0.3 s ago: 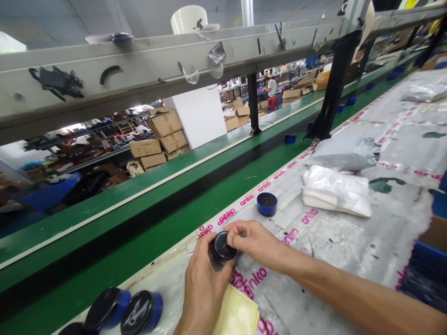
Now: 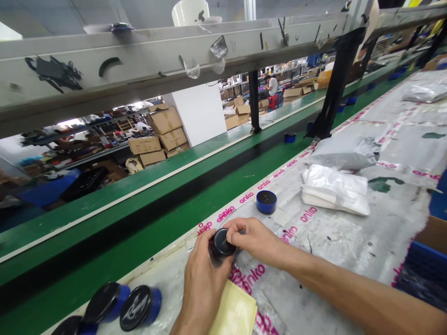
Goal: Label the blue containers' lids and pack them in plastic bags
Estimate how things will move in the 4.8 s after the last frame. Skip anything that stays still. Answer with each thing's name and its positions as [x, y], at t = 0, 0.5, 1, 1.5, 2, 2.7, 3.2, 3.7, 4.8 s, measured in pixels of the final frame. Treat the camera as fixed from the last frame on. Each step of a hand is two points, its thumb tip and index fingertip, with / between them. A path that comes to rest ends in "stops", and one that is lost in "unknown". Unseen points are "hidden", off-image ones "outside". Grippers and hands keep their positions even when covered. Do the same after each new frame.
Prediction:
blue container with black lid: [221, 245] [222, 245] [222, 245] [223, 246] [223, 245] [186, 254] [169, 274] stops
blue container with black lid: [266, 202] [266, 202] [266, 202] [266, 202] [266, 202] [265, 201] [265, 207] [264, 210] [263, 217]
left hand: [226, 253]/[221, 233] [226, 253]/[222, 234] [226, 253]/[222, 234] [227, 253]/[222, 234] [226, 254]/[220, 234] [185, 264]/[181, 247] [174, 287]/[160, 255] [117, 315]/[121, 273] outside
right hand: [232, 239]/[231, 243] [231, 238]/[230, 243] [233, 239]/[230, 244] [234, 240]/[231, 244] [227, 239]/[229, 233] [258, 205]/[257, 187] [256, 208]/[262, 194] [254, 212]/[258, 198] outside

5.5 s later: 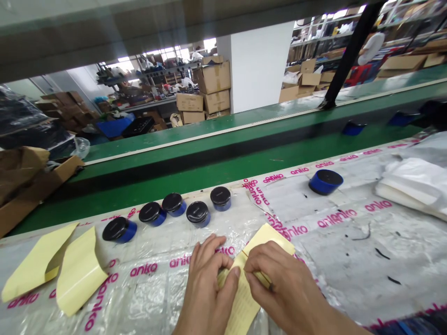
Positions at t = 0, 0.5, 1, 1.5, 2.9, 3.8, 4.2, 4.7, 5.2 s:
small clear label sticker: hidden hidden hidden hidden [229, 244] [222, 248] [222, 254] [232, 231] [209, 201]
left hand: [231, 268]/[234, 278] [233, 278]/[234, 273] [232, 279]/[234, 273] [233, 278]/[234, 273] [227, 259]/[231, 264] [222, 265]/[221, 258] [225, 260]/[226, 271] [172, 218]/[157, 196] [177, 209]/[164, 179]
right hand: [253, 267]/[250, 280] [252, 268]/[250, 277] [256, 273]/[252, 276] [254, 273]/[251, 280] [235, 247]/[233, 252] [230, 253]/[237, 263] [227, 257]/[232, 267] [235, 227]/[236, 235] [212, 202]/[211, 204]

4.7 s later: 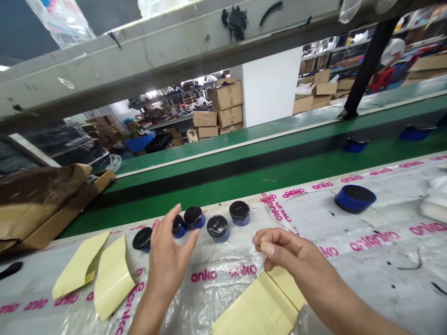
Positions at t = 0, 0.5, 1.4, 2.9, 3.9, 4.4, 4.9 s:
blue container with black lid: [194, 219] [195, 216] [190, 210] [187, 209] [199, 202] [232, 197] [232, 197]
small clear label sticker: [256, 246] [232, 215] [195, 207] [194, 209] hidden hidden hidden
left hand: [196, 229]/[183, 208] [199, 220]/[188, 192] [197, 216]/[176, 192] [195, 220]/[175, 200] [197, 213]/[177, 191] unknown
right hand: [259, 242]/[260, 250] [236, 215]/[234, 218] [200, 206]/[201, 214] [196, 210]/[201, 215] [227, 182]/[223, 179] [304, 181]/[295, 179] [319, 194]/[309, 194]

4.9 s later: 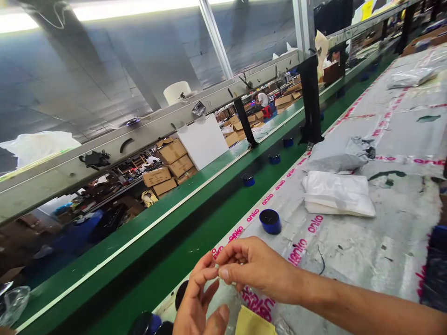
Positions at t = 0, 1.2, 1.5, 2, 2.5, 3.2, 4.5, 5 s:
blue container with black lid: [270, 221] [264, 217] [265, 231] [263, 237] [256, 235] [254, 235] [256, 237] [258, 234]
left hand: [220, 297]/[217, 274] [265, 222]/[271, 209] [280, 238]/[266, 216] [279, 244]/[257, 220] [275, 235]/[256, 221] [267, 233]/[246, 216] [266, 237]/[252, 220] [266, 234]/[253, 219]
right hand: [218, 273]/[217, 271] [307, 202]/[306, 208] [295, 211]/[300, 219] [281, 223]/[288, 231] [271, 216]/[277, 224] [268, 227]/[273, 231] [270, 230]/[269, 235] [262, 231]/[268, 225]

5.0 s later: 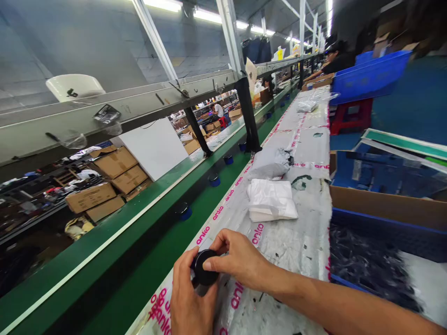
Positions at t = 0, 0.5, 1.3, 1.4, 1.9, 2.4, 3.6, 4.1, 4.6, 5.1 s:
blue container with black lid: [205, 268] [211, 245] [211, 252] stops
small clear plastic bag: hidden hidden [264, 201] [263, 197] [224, 210] outside outside outside outside outside
left hand: [211, 268]/[197, 251] [217, 247]/[200, 228] [262, 224]/[263, 208] [264, 225]/[267, 213] [226, 230]/[218, 223] outside outside outside outside outside
right hand: [206, 267]/[213, 256] [252, 203]/[254, 205] [259, 200]/[261, 203] [261, 194]/[263, 197] [224, 217]/[230, 217] [118, 324]/[125, 321] outside outside outside outside

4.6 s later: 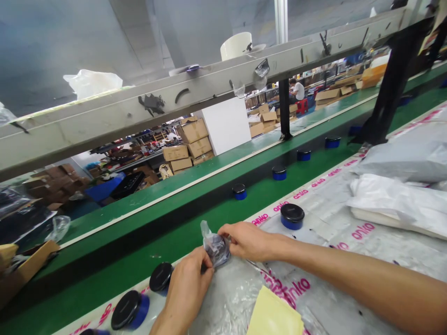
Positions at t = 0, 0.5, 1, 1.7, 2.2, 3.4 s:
blue container with black lid: [219, 250] [221, 245] [221, 249] [236, 244] [233, 246] [235, 249]
small clear plastic bag: [214, 245] [218, 239] [223, 243] [239, 243] [233, 251] [235, 252]
left hand: [205, 269]/[209, 269] [219, 257]/[209, 260] [214, 243]/[210, 245] [226, 226]/[229, 237] [218, 239]/[227, 231] [220, 240]/[219, 248]
right hand: [233, 245]/[222, 240] [227, 254]/[233, 248] [224, 237]/[231, 235] [242, 217]/[235, 216] [245, 251]/[232, 234] [226, 233]/[232, 230]

